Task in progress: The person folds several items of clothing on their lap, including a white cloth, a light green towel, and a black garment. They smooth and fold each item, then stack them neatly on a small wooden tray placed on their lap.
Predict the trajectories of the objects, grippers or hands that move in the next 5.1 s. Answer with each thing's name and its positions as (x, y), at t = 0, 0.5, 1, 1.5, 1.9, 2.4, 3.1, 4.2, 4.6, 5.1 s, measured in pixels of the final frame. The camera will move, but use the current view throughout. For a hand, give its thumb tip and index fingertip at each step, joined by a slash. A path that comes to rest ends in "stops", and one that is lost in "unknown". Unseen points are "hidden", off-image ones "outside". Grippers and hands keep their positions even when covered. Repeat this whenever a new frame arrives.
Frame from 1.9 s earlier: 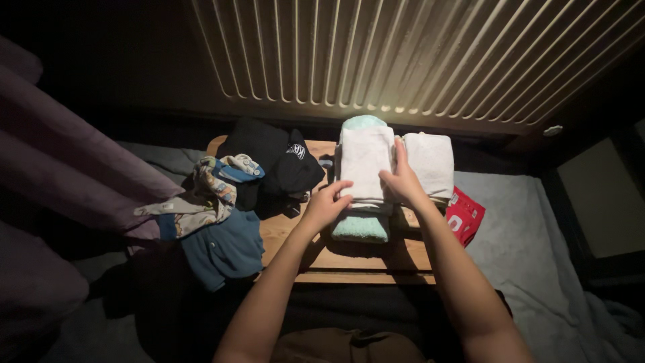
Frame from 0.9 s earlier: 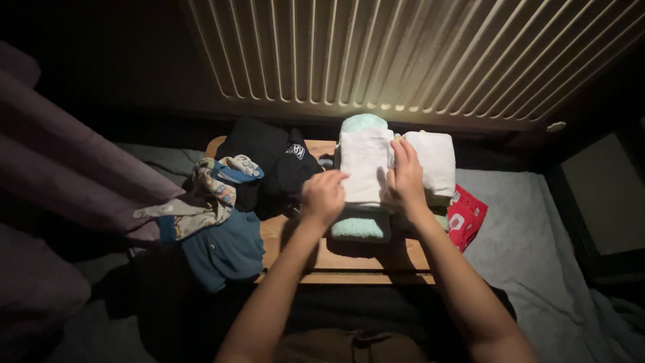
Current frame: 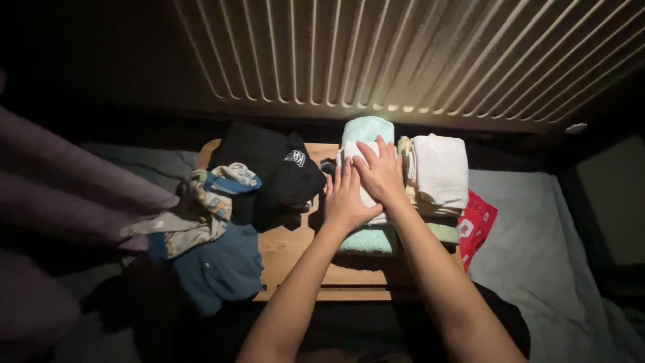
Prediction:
plain black beanie: (250, 151) (250, 151) (250, 151) (250, 151) (251, 165) (269, 154) (304, 227) (329, 276) (294, 274) (291, 270)
black beanie with white logo: (293, 173) (293, 173) (295, 183) (285, 200) stops
left hand: (381, 206)/(352, 161) (350, 242)/(337, 207) (289, 205)/(297, 177) (289, 195)/(286, 155) (246, 165)/(235, 151) (251, 155)/(247, 138) (292, 227)/(271, 196) (298, 243)/(302, 217) (260, 231)/(265, 205) (262, 233)/(280, 217)
right hand: (354, 159)/(359, 143) (342, 182)/(350, 155) (340, 187)/(348, 159) (338, 187)/(347, 159) (340, 187)/(349, 159) (339, 187)/(348, 159) (332, 225)/(332, 204) (372, 265)/(371, 259) (361, 259)/(352, 248) (322, 266)/(315, 248)

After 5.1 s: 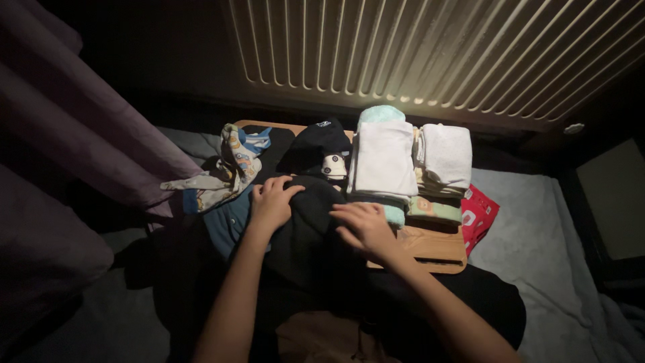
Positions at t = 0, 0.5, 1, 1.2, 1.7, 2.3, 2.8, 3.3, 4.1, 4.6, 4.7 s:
plain black beanie: (312, 232) (323, 231) (336, 225) (335, 228) (326, 216) (320, 225) (340, 220) stops
left hand: (285, 203)/(302, 189) (319, 208)/(322, 187) (309, 214)/(309, 210) (306, 228)/(308, 210) (295, 180)/(287, 175) (293, 208)/(289, 188) (290, 191)/(281, 187) (299, 199)/(295, 181) (296, 185)/(284, 168) (298, 194)/(287, 170) (298, 198)/(292, 184)
right hand: (340, 232)/(335, 216) (345, 207)/(341, 190) (390, 187)/(384, 168) (383, 185)/(379, 179) (385, 185)/(393, 166) (342, 183)/(338, 169) (369, 184)/(361, 172) (381, 203)/(390, 186) (383, 228)/(395, 209) (400, 219)/(403, 201) (393, 221)/(399, 198)

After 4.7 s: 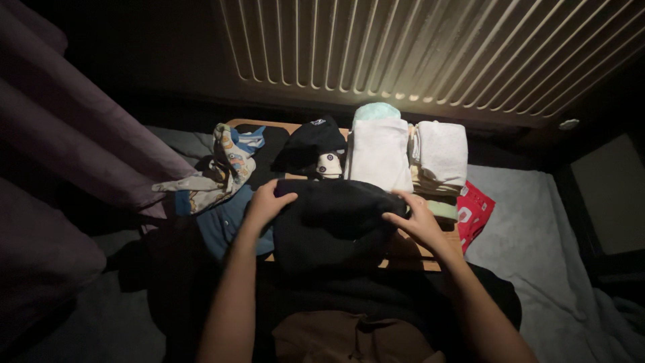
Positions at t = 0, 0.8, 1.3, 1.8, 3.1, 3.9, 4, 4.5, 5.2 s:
plain black beanie: (335, 222) (325, 203) (336, 206) (331, 208) (338, 211) (307, 209) (304, 211) (303, 215) (302, 216)
small white cloth item with black spots: (329, 164) (329, 164) (329, 164) (329, 164) (329, 164) (329, 164) (329, 164) (329, 164) (324, 151)
left hand: (294, 196)/(288, 183) (260, 236)/(267, 223) (281, 233)/(283, 221) (276, 199)/(278, 197) (325, 216)/(324, 191) (297, 191)/(289, 185) (294, 191)/(286, 183) (303, 198)/(286, 195) (294, 171)/(294, 162)
right hand: (389, 218)/(395, 195) (389, 211)/(376, 200) (386, 229)/(383, 213) (388, 232)/(392, 221) (362, 210)/(378, 183) (305, 234)/(300, 206) (306, 232)/(302, 205) (313, 222)/(303, 200) (324, 164)/(319, 137)

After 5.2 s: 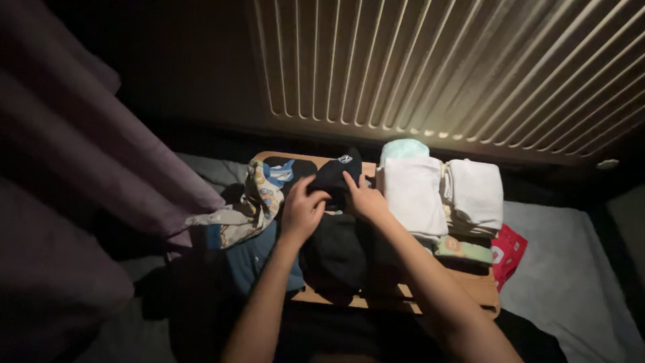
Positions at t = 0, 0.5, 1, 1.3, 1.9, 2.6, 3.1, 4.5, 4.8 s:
plain black beanie: (338, 252) (338, 252) (338, 252) (338, 252) (338, 252) (338, 252) (338, 252) (349, 190) (351, 192)
black beanie with white logo: (337, 173) (312, 178) (320, 180) (320, 175) (329, 178) (350, 154) (347, 223) (351, 157) (354, 159)
small white cloth item with black spots: (354, 186) (351, 178) (337, 187) (326, 193) hidden hidden hidden hidden hidden
left hand: (325, 205)/(325, 196) (303, 195)/(296, 170) (306, 205)/(306, 182) (308, 208)/(307, 183) (321, 215)/(328, 199) (301, 196)/(307, 188) (321, 210)/(322, 207) (336, 174)/(327, 149) (339, 157)/(339, 138)
right hand: (351, 196)/(346, 169) (357, 174)/(364, 146) (335, 173)/(333, 151) (334, 176)/(332, 160) (354, 168)/(356, 171) (356, 168)/(362, 155) (356, 238)/(375, 201) (334, 181)/(342, 153) (338, 180)/(348, 156)

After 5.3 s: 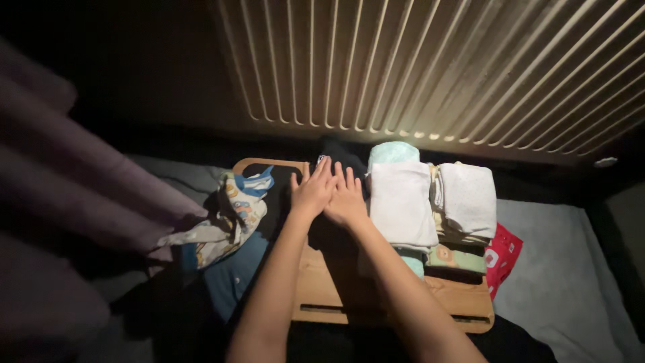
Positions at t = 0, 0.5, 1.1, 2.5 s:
patterned baby garment with blue trim: (230, 220) (234, 209) (266, 224) (290, 242)
left hand: (336, 179)/(328, 159) (260, 218)/(219, 192) (251, 254)/(259, 222) (296, 228)/(276, 225)
right hand: (322, 192)/(330, 168) (321, 216)/(322, 187) (301, 253)/(300, 219) (318, 262)/(320, 238)

